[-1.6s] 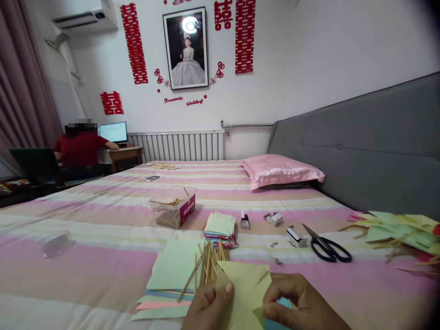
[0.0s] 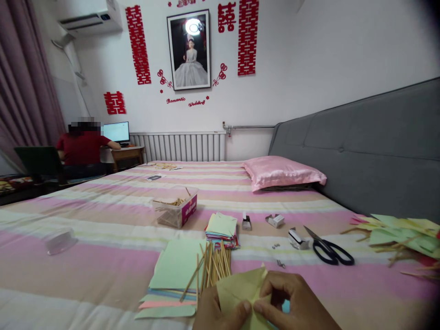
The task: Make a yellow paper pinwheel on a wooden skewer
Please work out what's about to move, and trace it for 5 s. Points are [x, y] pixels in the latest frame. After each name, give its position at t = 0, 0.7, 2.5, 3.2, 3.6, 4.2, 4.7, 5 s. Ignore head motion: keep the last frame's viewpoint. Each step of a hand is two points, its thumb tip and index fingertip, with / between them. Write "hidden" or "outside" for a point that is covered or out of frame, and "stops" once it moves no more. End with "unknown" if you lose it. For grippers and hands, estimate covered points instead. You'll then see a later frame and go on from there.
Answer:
yellow pinwheel paper: [244, 294] [241, 290] [223, 282] [225, 278] [225, 278] [227, 278] [227, 276] [231, 277]
left hand: [253, 304]/[253, 294] [246, 288]/[244, 282] [222, 275]/[219, 264] [227, 276]/[226, 278] [229, 276]/[227, 278] [230, 276]/[227, 269] [230, 274]/[229, 276] [228, 274]/[227, 268]
right hand: [257, 303]/[263, 312] [252, 278]/[255, 244] [240, 305]/[238, 305] [236, 280]/[240, 294] [235, 275]/[240, 290] [235, 274]/[246, 292] [233, 277]/[246, 285] [237, 274]/[255, 249]

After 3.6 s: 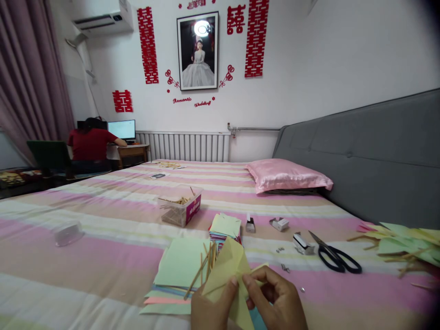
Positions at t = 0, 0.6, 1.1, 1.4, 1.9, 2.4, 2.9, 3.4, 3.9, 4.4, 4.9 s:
yellow pinwheel paper: [232, 277] [234, 277] [234, 276] [238, 276] [254, 289] [252, 294] [247, 294] [242, 296] [243, 295] stops
left hand: [236, 275]/[233, 277] [237, 276]/[233, 269] [237, 274]/[235, 276] [235, 274]/[234, 268] [239, 286]/[245, 291] [255, 302]/[261, 299] [249, 295]/[249, 299] [248, 301]/[248, 305] [252, 300]/[249, 305] [249, 294]/[251, 301] [252, 298]/[253, 303]
right hand: [243, 275]/[247, 290] [243, 274]/[254, 293] [241, 276]/[254, 285] [246, 273]/[262, 250] [262, 276]/[261, 250] [254, 298]/[252, 259] [259, 275]/[259, 252] [254, 296]/[257, 303] [256, 300]/[255, 305] stops

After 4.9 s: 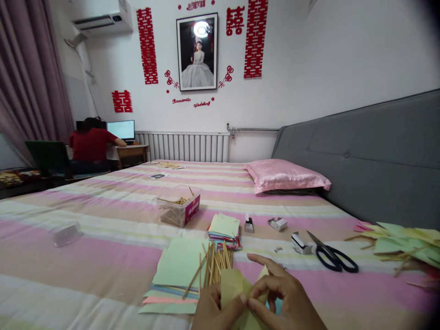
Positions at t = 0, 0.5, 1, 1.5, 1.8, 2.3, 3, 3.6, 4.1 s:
yellow pinwheel paper: [242, 293] [242, 290] [243, 290] [244, 292] [245, 294] [224, 279] [229, 278] [230, 276] [231, 275]
left hand: [249, 297]/[250, 302] [244, 290]/[243, 287] [249, 294]/[248, 297] [248, 297]/[248, 299] [247, 299]/[250, 299] [223, 272]/[223, 269] [229, 274]/[230, 282] [237, 277]/[236, 278] [242, 278]/[239, 280]
right hand: [252, 297]/[252, 306] [251, 288]/[255, 245] [247, 288]/[249, 253] [254, 274]/[253, 256] [261, 267]/[262, 250] [252, 301]/[247, 288] [237, 293]/[240, 304] [240, 277]/[247, 289] [240, 279]/[245, 293]

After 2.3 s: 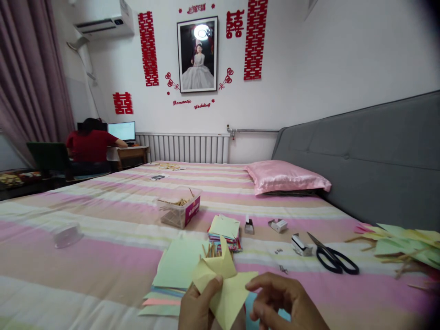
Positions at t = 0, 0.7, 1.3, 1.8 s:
left hand: [223, 274]/[223, 271] [229, 276]/[230, 283] [237, 278]/[236, 279] [242, 280]/[239, 282]
right hand: [252, 302]/[247, 289] [238, 295]/[240, 306] [241, 279]/[248, 291] [241, 280]/[245, 295]

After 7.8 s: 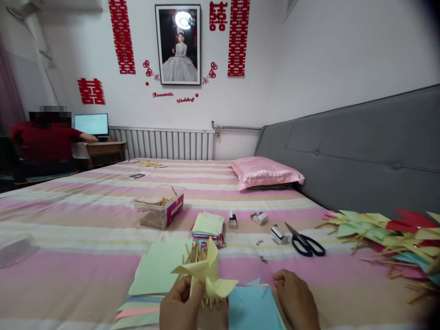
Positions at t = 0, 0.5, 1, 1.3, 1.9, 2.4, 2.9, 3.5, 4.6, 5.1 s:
yellow pinwheel paper: [206, 274] [209, 278] [209, 278] [209, 279] [209, 277] [211, 278] [214, 276] [216, 277] stops
left hand: [207, 277]/[206, 280] [210, 279]/[210, 287] [209, 280]/[209, 291] [210, 282]/[209, 291] [210, 280]/[210, 290] [210, 282]/[212, 288] [213, 282]/[216, 289] [214, 284]/[217, 286] [217, 285]/[219, 290] [218, 283]/[220, 286]
right hand: [284, 280]/[274, 281] [281, 286]/[278, 289] [273, 272]/[270, 269] [261, 270]/[257, 269] [257, 274]/[248, 271] [255, 275]/[254, 282] [224, 290]/[226, 299] [221, 287]/[220, 292] [222, 289]/[225, 297] [221, 282]/[228, 265]

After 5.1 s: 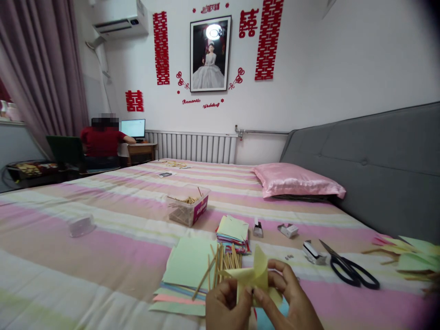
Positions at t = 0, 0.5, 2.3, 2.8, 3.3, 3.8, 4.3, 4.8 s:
yellow pinwheel paper: [254, 279] [258, 282] [264, 285] [265, 289] [290, 271] [289, 272] [294, 269] [317, 275]
wooden skewer: hidden hidden hidden hidden hidden [223, 274] [226, 255] [258, 281]
right hand: [258, 283]/[263, 269] [257, 289]/[249, 280] [262, 288]/[255, 283] [264, 293]/[258, 289] [291, 270]/[283, 264] [290, 273]/[283, 269] [296, 273]/[294, 274] [308, 274]/[300, 261]

